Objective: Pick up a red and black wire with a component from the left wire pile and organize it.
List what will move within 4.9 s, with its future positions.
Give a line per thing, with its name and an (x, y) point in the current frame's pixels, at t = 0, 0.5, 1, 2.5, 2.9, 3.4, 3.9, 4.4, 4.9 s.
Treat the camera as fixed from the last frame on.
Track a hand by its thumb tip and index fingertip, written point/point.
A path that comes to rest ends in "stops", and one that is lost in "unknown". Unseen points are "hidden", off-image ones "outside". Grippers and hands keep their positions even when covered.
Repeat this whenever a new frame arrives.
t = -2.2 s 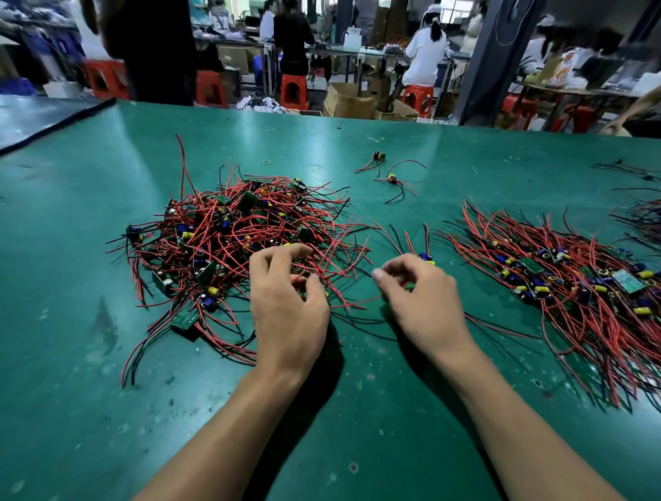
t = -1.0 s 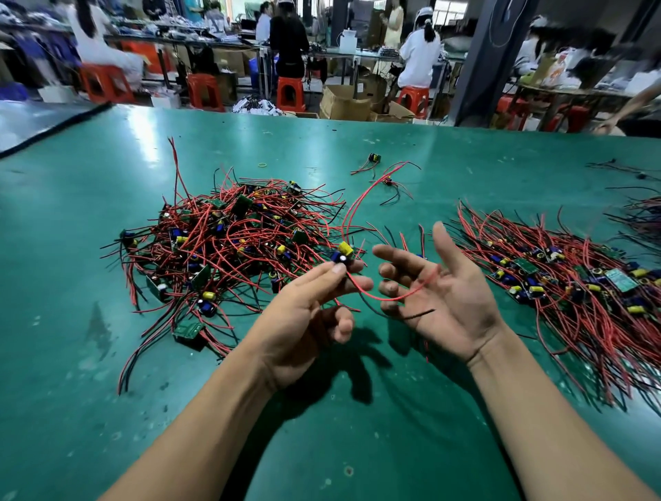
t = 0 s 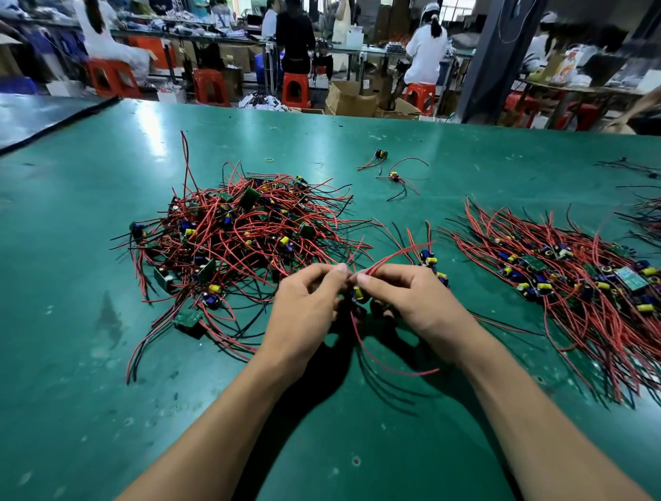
small circuit module with red and black wires: (356, 293) (365, 312) (362, 312) (353, 320) (350, 322) (351, 309) (356, 315) (356, 322) (354, 321)
left hand: (345, 268)/(353, 279) (369, 308)/(373, 295) (363, 296)/(379, 295) (362, 308)/(372, 319) (357, 314)/(364, 323) (357, 295)/(365, 302) (359, 299)/(368, 304) (366, 310)/(376, 322) (365, 309)/(374, 321)
right hand: (357, 278)/(351, 290) (357, 283)/(364, 298) (358, 283)/(355, 284) (412, 243)/(420, 250) (416, 248)/(417, 252) (396, 249)/(392, 258) (355, 281)/(354, 288) (407, 240)/(405, 256) (419, 236)/(414, 250)

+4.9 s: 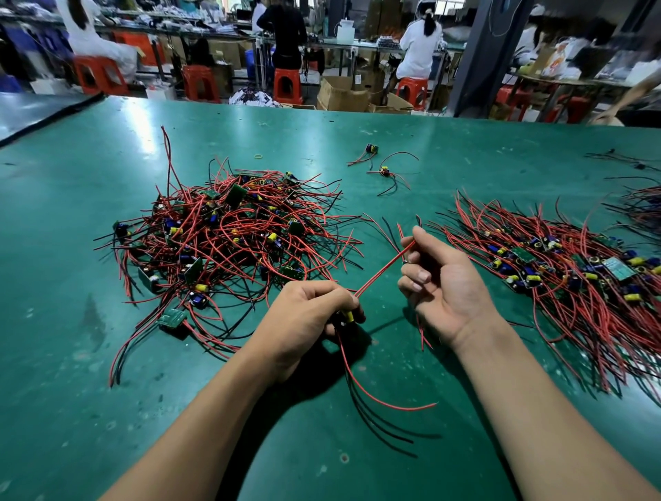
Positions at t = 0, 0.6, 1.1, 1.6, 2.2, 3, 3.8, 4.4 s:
small circuit module with red and black wires: (345, 317) (347, 311) (337, 273) (341, 262) (380, 258) (385, 299) (369, 311) (361, 305)
left hand: (356, 304)/(365, 316) (352, 295)/(361, 306) (331, 251)/(349, 258) (337, 254)/(338, 250) (352, 273)/(359, 270) (384, 313)/(386, 291) (368, 296)/(375, 299) (358, 289)/(366, 296)
right hand: (410, 230)/(404, 244) (416, 218)/(387, 240) (359, 275)/(353, 268) (349, 264)/(342, 268) (376, 258)/(383, 262) (377, 247)/(386, 256) (355, 268)/(362, 270) (356, 263)/(368, 263)

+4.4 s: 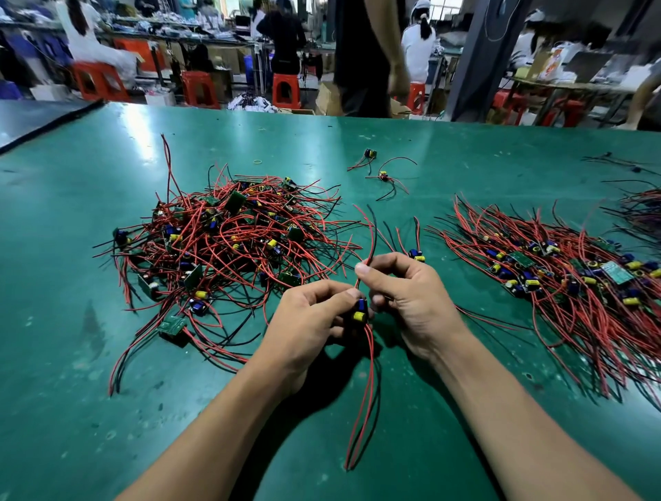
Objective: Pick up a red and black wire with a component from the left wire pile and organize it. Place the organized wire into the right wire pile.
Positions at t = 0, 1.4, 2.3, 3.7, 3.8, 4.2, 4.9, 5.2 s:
small circuit module with red and black wires: (360, 311) (359, 326) (346, 323) (358, 326) (360, 327) (354, 312) (411, 265) (411, 266)
left hand: (358, 295)/(365, 302) (364, 311)/(369, 316) (355, 307)/(364, 311) (360, 306)/(368, 313) (362, 304)/(367, 311) (339, 270)/(365, 295) (344, 297)/(319, 254) (317, 298)/(290, 261)
right hand: (355, 269)/(367, 269) (409, 235)/(412, 239) (356, 280)/(352, 278) (429, 227)/(413, 242) (435, 226)/(411, 240) (409, 227)/(404, 251) (401, 274)/(412, 257) (383, 286)/(386, 264)

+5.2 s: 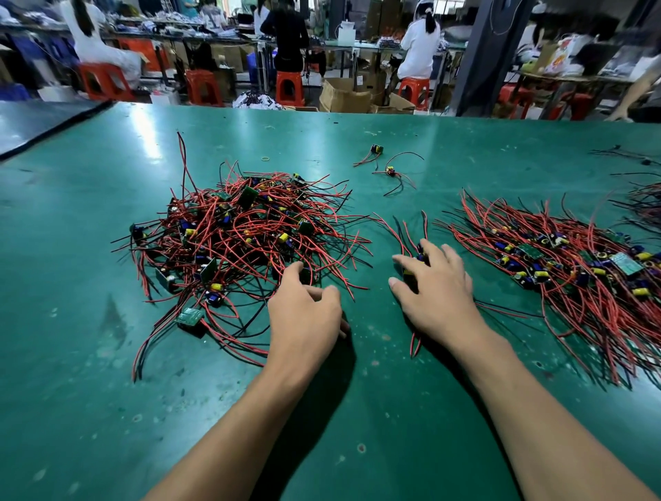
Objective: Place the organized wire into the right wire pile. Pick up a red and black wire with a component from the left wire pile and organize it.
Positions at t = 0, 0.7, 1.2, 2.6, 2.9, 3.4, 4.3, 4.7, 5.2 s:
small circuit module with red and black wires: (421, 258) (435, 258) stops
small circuit module with red and black wires: (286, 241) (286, 241) (342, 262) (354, 282) (370, 290) (373, 297) (355, 298) stops
left hand: (329, 290)/(302, 254) (337, 287)/(332, 298) (405, 297)/(399, 301) (357, 269)/(360, 280) (378, 287)/(372, 291) (372, 291)/(385, 294) (364, 286)/(375, 290) (365, 287)/(375, 293) (367, 289)/(379, 298)
right hand: (393, 279)/(395, 258) (368, 274)/(366, 271) (358, 282)/(350, 263) (367, 277)/(350, 263) (368, 260)/(364, 272) (359, 269)/(370, 277) (396, 252)/(388, 260) (410, 232)/(406, 245) (433, 225)/(436, 243)

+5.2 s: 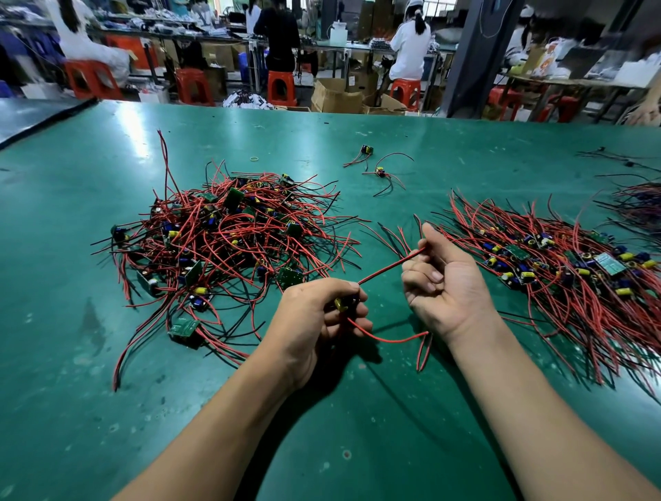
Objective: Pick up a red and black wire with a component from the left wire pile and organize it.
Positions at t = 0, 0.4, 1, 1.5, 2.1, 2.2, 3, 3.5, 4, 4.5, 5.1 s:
small circuit module with red and black wires: (345, 304) (344, 306) (336, 291) (322, 275) (346, 257) (370, 256) (370, 300) (368, 298) (364, 299) (362, 309) (358, 310)
left hand: (355, 291)/(366, 300) (353, 291)/(363, 299) (340, 270)/(351, 276) (323, 250)/(326, 257) (354, 287)/(348, 257) (358, 297)/(360, 259) (371, 298)/(353, 285) (368, 295)/(351, 286) (365, 300)/(357, 285) (366, 294)/(371, 294) (367, 295)/(376, 299)
right hand: (421, 226)/(425, 244) (429, 222)/(427, 238) (377, 257)/(375, 255) (335, 301)/(341, 251) (373, 248)/(370, 248) (386, 241)/(378, 244) (349, 279)/(346, 271) (349, 271)/(343, 269) (354, 268)/(356, 270) (351, 276)/(347, 276) (372, 245)/(369, 256)

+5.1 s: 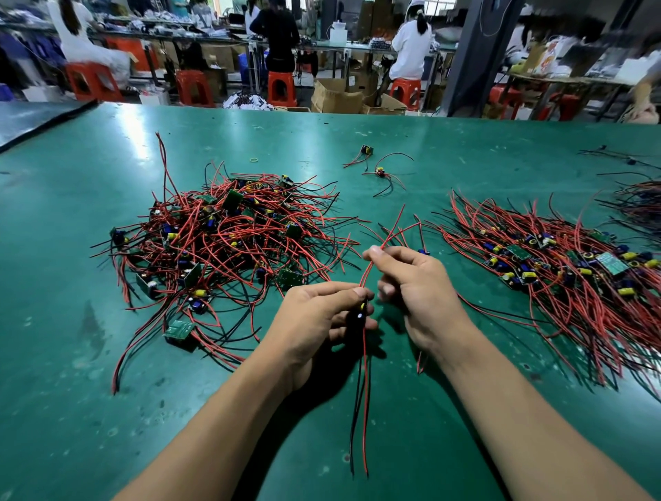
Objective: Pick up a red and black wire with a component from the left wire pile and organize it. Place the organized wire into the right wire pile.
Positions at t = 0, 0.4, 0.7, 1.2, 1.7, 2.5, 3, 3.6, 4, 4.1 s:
small circuit module with red and black wires: (358, 312) (360, 318) (361, 322) (362, 325) (352, 313) (367, 333) (362, 338) (357, 305) (356, 307) (356, 291)
left hand: (367, 297)/(377, 300) (369, 304)/(376, 306) (371, 306)/(379, 309) (373, 311)/(381, 313) (361, 298)/(369, 300) (379, 317)/(387, 324) (376, 320)/(384, 329) (334, 261)/(365, 288) (307, 248)/(359, 273) (306, 248)/(356, 268)
right hand: (372, 246)/(369, 257) (397, 232)/(400, 248) (408, 227)/(401, 246) (413, 226)/(422, 246) (354, 276)/(345, 275) (396, 239)/(407, 259) (399, 237)/(406, 253) (416, 220)/(384, 243) (335, 287)/(356, 279) (339, 293)/(354, 277)

